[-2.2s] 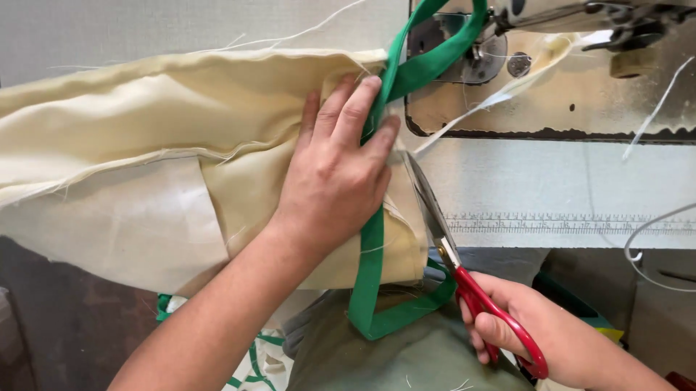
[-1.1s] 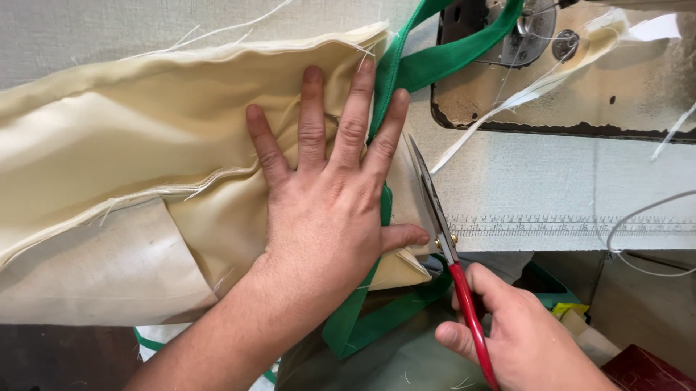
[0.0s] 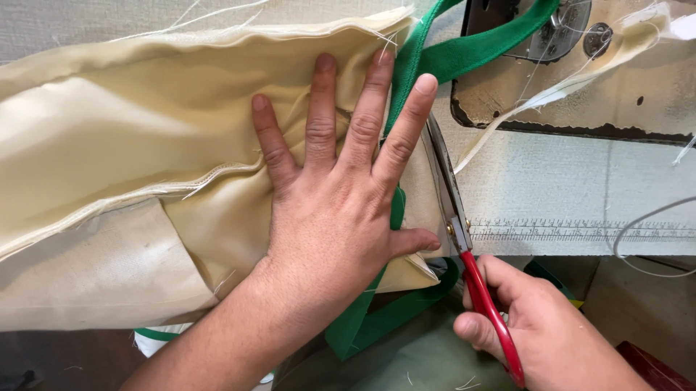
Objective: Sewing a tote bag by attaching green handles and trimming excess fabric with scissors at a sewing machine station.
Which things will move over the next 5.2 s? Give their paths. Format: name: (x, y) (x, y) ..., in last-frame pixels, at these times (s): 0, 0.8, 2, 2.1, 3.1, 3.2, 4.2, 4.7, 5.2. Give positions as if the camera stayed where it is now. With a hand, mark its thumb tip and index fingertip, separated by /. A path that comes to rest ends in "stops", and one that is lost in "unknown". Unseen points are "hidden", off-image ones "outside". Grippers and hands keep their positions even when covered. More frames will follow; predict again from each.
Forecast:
cream tote bag with green handles: (207, 179) (248, 123) (316, 86) (320, 91) (336, 97) (343, 112) (344, 90) (391, 45) (366, 154)
red-handled scissors: (465, 250) outside stops
left hand: (434, 249)/(431, 84) (487, 129)/outside (555, 117)/outside (555, 117)/outside (497, 216)/(518, 116) (506, 243)/(521, 182) (499, 215)/(537, 136) (478, 235)/(488, 177) outside
right hand: (451, 317)/(466, 313) (595, 87)/(652, 33) (554, 89)/outside (556, 81)/outside (582, 187)/(602, 144) (575, 221)/(581, 190) (538, 242)/(533, 208) (553, 195)/(541, 151) (575, 327)/(560, 305)

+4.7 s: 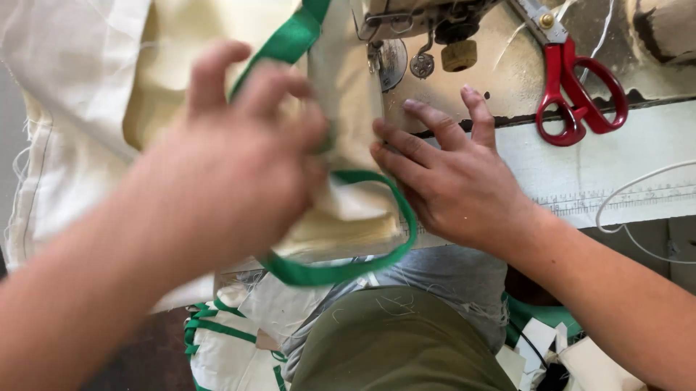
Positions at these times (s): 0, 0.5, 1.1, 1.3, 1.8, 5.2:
cream tote bag with green handles: (196, 114) (195, 173) (194, 151) (185, 148) (183, 141) (147, 41)
left hand: (319, 218)/(313, 176) (360, 354)/(337, 352) (334, 196)/(329, 129) (330, 191)/(332, 175) (365, 212)/(369, 179) (366, 128)/(346, 37)
right hand: (394, 181)/(372, 150) (400, 276)/(390, 261) (388, 264)/(387, 265) (374, 272)/(368, 271) (379, 240)/(382, 227) (605, 364)/(575, 314)

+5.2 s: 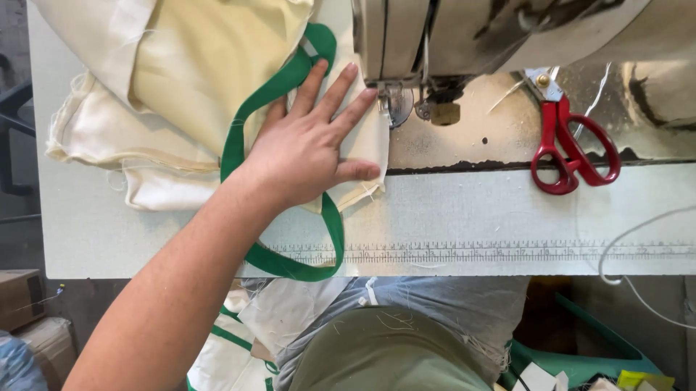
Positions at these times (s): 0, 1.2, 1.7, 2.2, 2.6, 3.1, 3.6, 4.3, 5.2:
cream tote bag with green handles: (207, 81) (72, 94) (89, 130) (93, 191) (121, 215) (159, 255) (164, 253) (161, 249) (94, 226)
red-handled scissors: (554, 102) (559, 105) (513, 210) (351, 258) (403, 277) (377, 309) (368, 307) (375, 279) (566, 157)
left hand: (383, 168)/(374, 87) (191, 137)/(183, 143) (264, 204)/(262, 187) (324, 243)/(281, 167) (314, 251)/(272, 177) (329, 267)/(290, 186) (323, 269)/(287, 186) (326, 272)/(284, 184) (252, 285)/(261, 263)
right hand: outside/(579, 368) (553, 171)/(577, 130) (526, 235)/(524, 260) (375, 279)/(383, 310) (417, 324)/(430, 333) (373, 366)/(401, 357) (362, 367)/(394, 364) (374, 335)/(394, 338) (379, 237)/(383, 220)

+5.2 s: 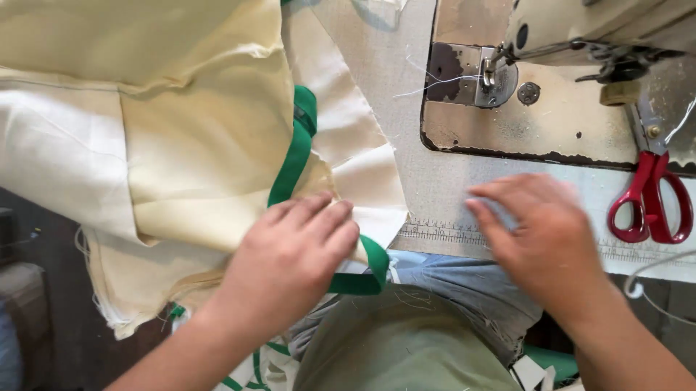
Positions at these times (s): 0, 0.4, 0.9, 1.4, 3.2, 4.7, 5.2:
cream tote bag with green handles: (190, 152) (194, 129) (183, 103) (271, 165) (316, 179) (304, 186) (303, 175)
left hand: (343, 241)/(356, 218) (338, 125)/(312, 128) (298, 29)/outside (457, 176)/(462, 137) (486, 142)/(496, 108) (492, 148)/(486, 97) (498, 160)/(489, 94)
right hand: (469, 209)/(474, 193) (370, 224)/(376, 212) (340, 216)/(355, 153) (442, 212)/(447, 172) outside unknown

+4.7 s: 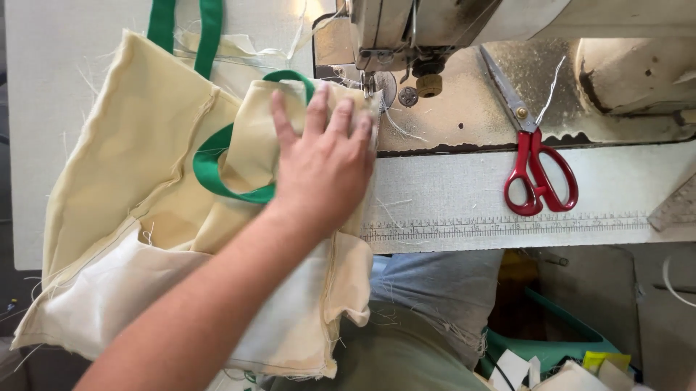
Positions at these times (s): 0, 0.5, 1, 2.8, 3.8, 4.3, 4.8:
cream tote bag with green handles: (207, 212) (197, 202) (61, 75) (59, 174) (100, 198) (83, 171) (36, 186)
left hand: (379, 151)/(368, 107) (385, 161)/(368, 104) (272, 128)/(282, 103) (236, 226)/(231, 231) (239, 261)/(247, 255) (62, 298)/(72, 265) unknown

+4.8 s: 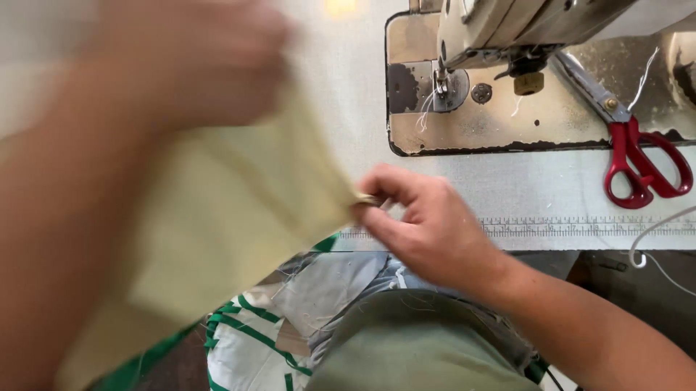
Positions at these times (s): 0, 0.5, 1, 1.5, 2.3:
cream tote bag with green handles: (174, 185) (239, 96) (253, 96) (241, 98) (269, 68)
right hand: (350, 208)/(351, 203) (455, 127)/(474, 88) (457, 103)/(461, 100) (489, 114)/(481, 117) (449, 134)/(433, 115)

